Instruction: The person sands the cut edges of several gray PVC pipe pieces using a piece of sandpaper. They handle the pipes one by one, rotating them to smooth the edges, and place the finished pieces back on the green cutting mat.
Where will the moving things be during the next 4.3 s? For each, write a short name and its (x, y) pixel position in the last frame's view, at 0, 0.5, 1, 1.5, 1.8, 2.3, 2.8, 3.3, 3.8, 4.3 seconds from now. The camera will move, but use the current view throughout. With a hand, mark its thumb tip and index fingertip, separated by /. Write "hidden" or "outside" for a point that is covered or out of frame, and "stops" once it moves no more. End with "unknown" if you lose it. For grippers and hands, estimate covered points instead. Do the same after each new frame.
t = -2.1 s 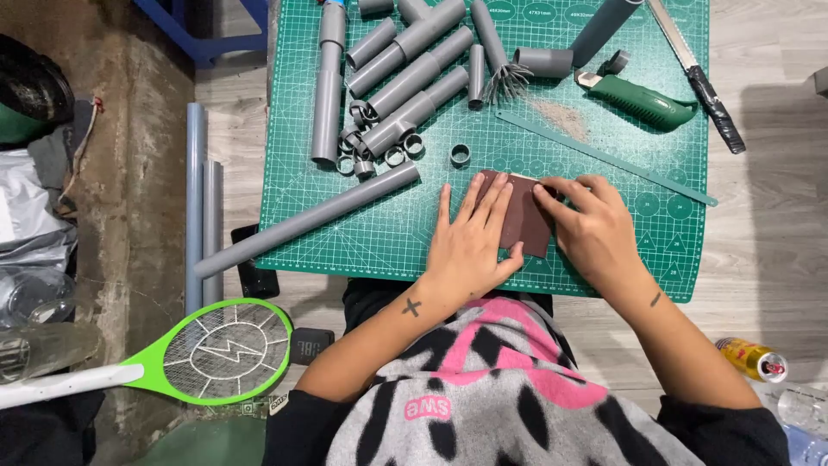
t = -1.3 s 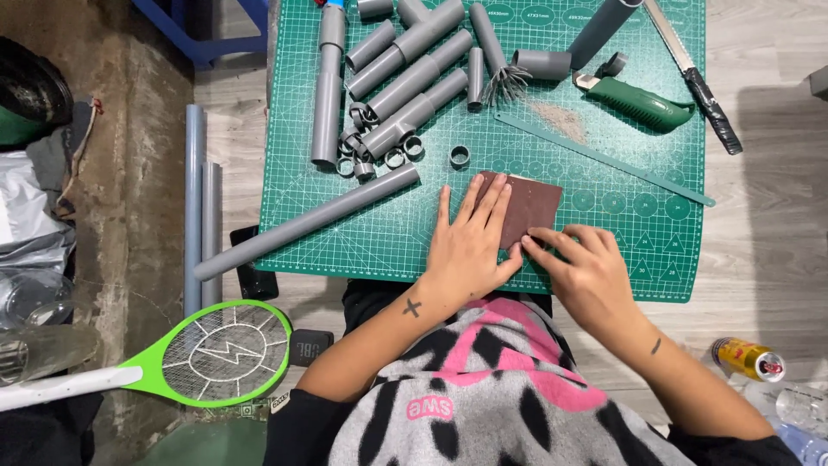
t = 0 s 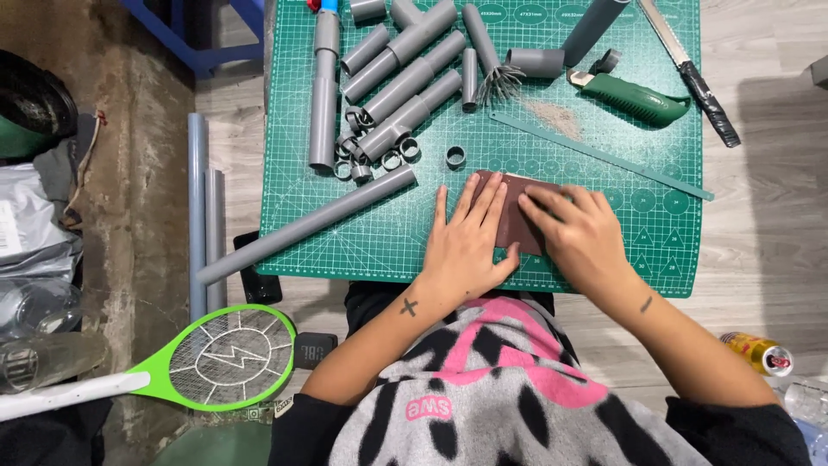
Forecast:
right hand: (544, 208)/(520, 198) (538, 210)/(513, 197) (532, 223)/(513, 219) (530, 224)/(506, 213) (525, 216)/(507, 204) (524, 221)/(512, 211) (527, 222)/(517, 217) (538, 198)/(523, 190) (538, 194)/(524, 185) (557, 239)/(528, 228)

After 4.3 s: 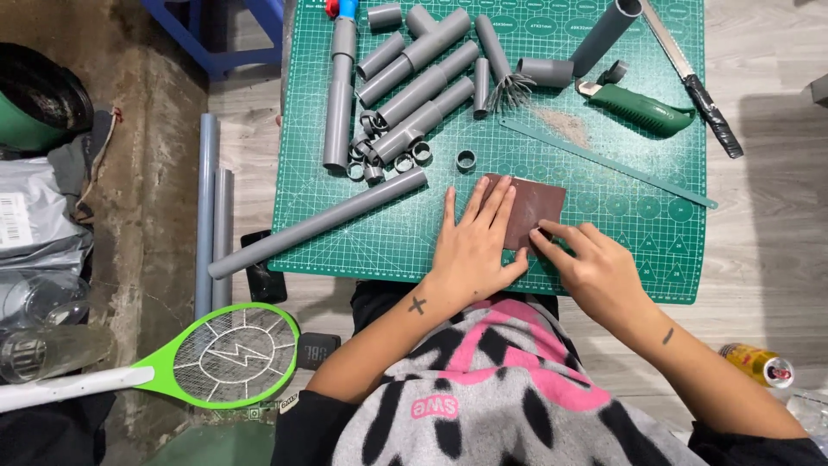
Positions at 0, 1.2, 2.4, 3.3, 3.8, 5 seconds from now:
brown sandpaper piece: (523, 215) (535, 228) (542, 228) (545, 225) (543, 227) (535, 216)
small gray PVC ring: (540, 233) (575, 245) (545, 184) (541, 238) (538, 197) (551, 222)
left hand: (519, 252)/(512, 187) (517, 251)/(540, 228) (536, 256)/(520, 193) (538, 261)/(511, 196) (541, 266)/(512, 196) (494, 234)/(472, 264)
right hand: (564, 242)/(535, 230) (587, 259)/(579, 236) (552, 183)/(531, 182) (554, 248)/(531, 239) (545, 210)/(527, 199) (561, 230)/(563, 208)

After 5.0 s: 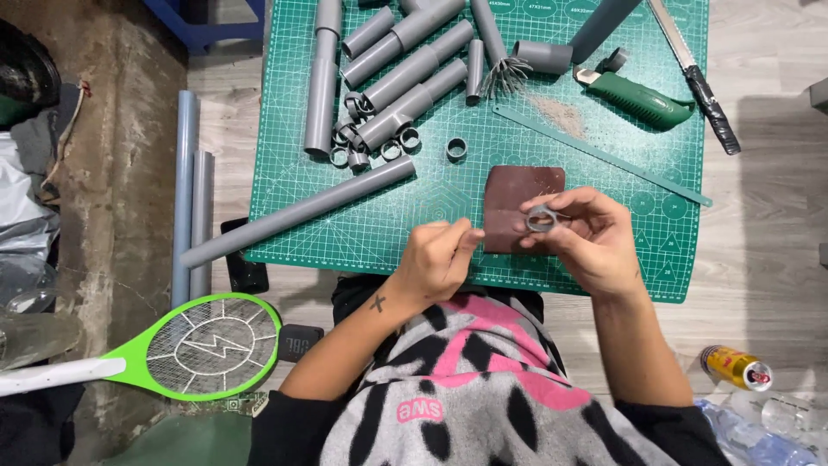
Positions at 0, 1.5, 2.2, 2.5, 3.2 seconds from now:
left hand: (482, 230)/(459, 259) (520, 154)/(504, 162) (514, 116)/(517, 117) (513, 146)/(500, 28) (405, 49)/outside
right hand: (551, 227)/(554, 204) (571, 74)/(563, 101) (602, 138)/outside (701, 117)/outside (739, 43)/outside

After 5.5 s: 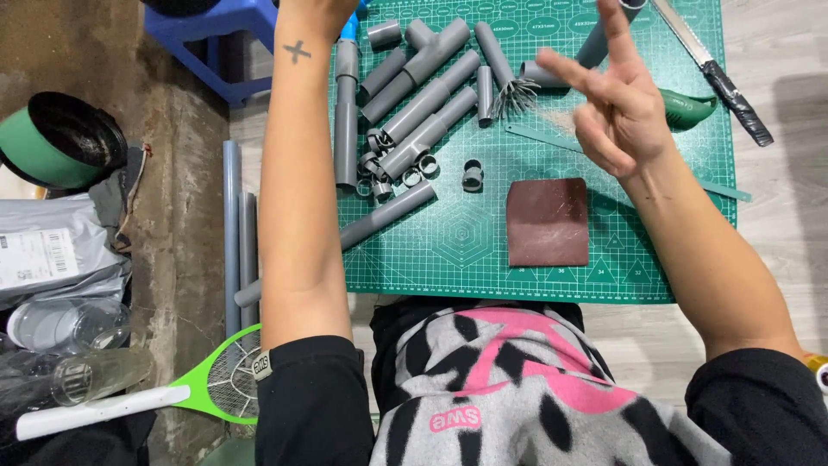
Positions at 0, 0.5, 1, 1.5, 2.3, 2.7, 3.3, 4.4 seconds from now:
brown sandpaper piece: (547, 223) (547, 223) (547, 223) (547, 223) (561, 207) (556, 173) (584, 88) (530, 61)
small gray PVC ring: (472, 181) (472, 181) (472, 181) (474, 167) (476, 144) (459, 127) (467, 111) (498, 74)
right hand: (601, 73)/(602, 0) (736, 45)/(654, 108) (663, 28)/(644, 92) (536, 159)/(535, 138) (543, 188)/(530, 165) (573, 144)/(564, 137) (574, 93)/(595, 63) (547, 94)/(541, 31)

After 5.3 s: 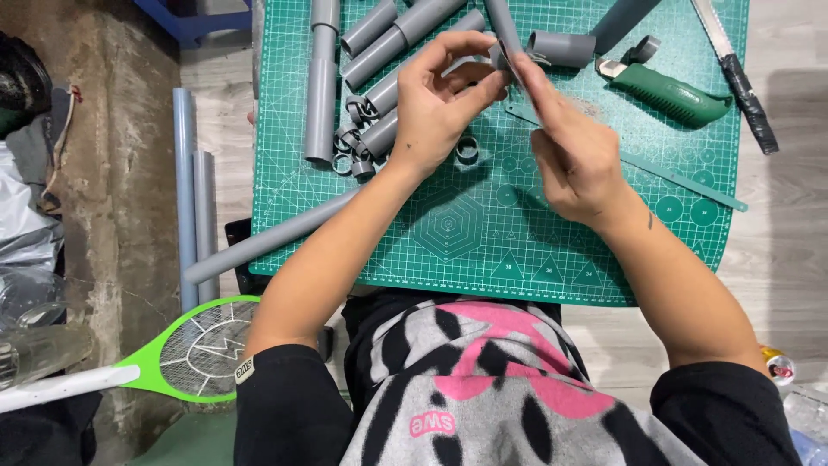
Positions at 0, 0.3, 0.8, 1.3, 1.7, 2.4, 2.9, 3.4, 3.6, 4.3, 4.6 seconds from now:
brown sandpaper piece: (533, 88) (580, 79) (596, 83) (588, 95) (586, 106) (584, 119) (569, 128) (589, 98) (590, 95) (555, 106) (576, 105)
small gray PVC ring: (502, 57) (505, 63) (517, 78) (527, 90) (532, 98) (528, 110) (513, 117) (518, 81) (520, 89) (507, 78) (492, 67)
left hand: (502, 85)/(492, 47) (499, 87)/(502, 41) (504, 101)/(520, 59) (515, 113)/(534, 75) (518, 111)/(542, 79) (525, 116)/(544, 96) (505, 88)/(524, 124) (511, 101)/(525, 55) (514, 113)/(527, 69) (500, 98)/(508, 64) (496, 90)/(492, 58)
right hand: (542, 135)/(527, 65) (602, 100)/(592, 46) (552, 92)/(593, 38) (547, 100)/(574, 60) (546, 113)/(560, 81) (537, 124)/(553, 96) (533, 127)/(540, 108) (574, 83)/(589, 50) (578, 79)/(586, 50) (544, 131)/(533, 111) (582, 100)/(587, 86)

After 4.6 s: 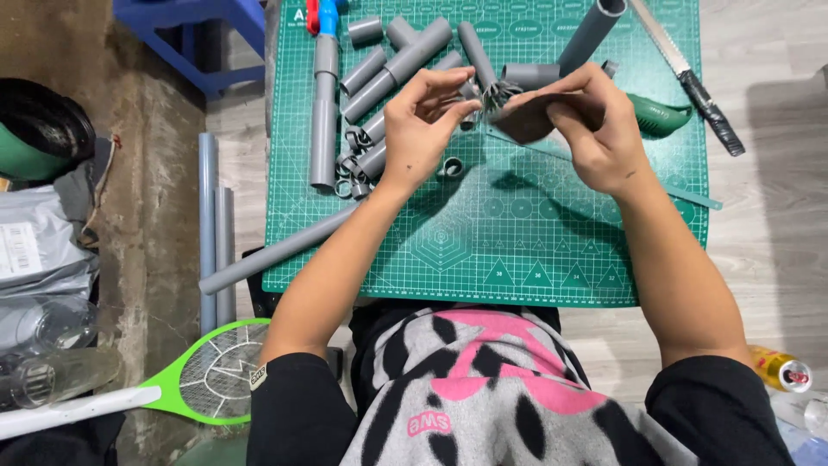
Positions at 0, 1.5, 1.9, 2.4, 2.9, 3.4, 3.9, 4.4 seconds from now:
brown sandpaper piece: (541, 116) (548, 123) (547, 115) (535, 104) (509, 127) (510, 154) (512, 142) (513, 139)
small gray PVC ring: (470, 91) (479, 100) (479, 101) (478, 100) (471, 93) (492, 111) stops
left hand: (476, 111)/(468, 83) (484, 117)/(477, 92) (482, 119)/(476, 96) (484, 118)/(477, 91) (477, 113)/(466, 80) (495, 131)/(490, 101) (497, 129)/(494, 94) (489, 123)/(486, 94)
right hand: (550, 113)/(551, 100) (551, 114)/(526, 87) (545, 112)/(520, 86) (541, 110)/(531, 78) (510, 159)/(491, 109) (512, 131)/(505, 84) (513, 120)/(508, 96) (511, 123)/(505, 111)

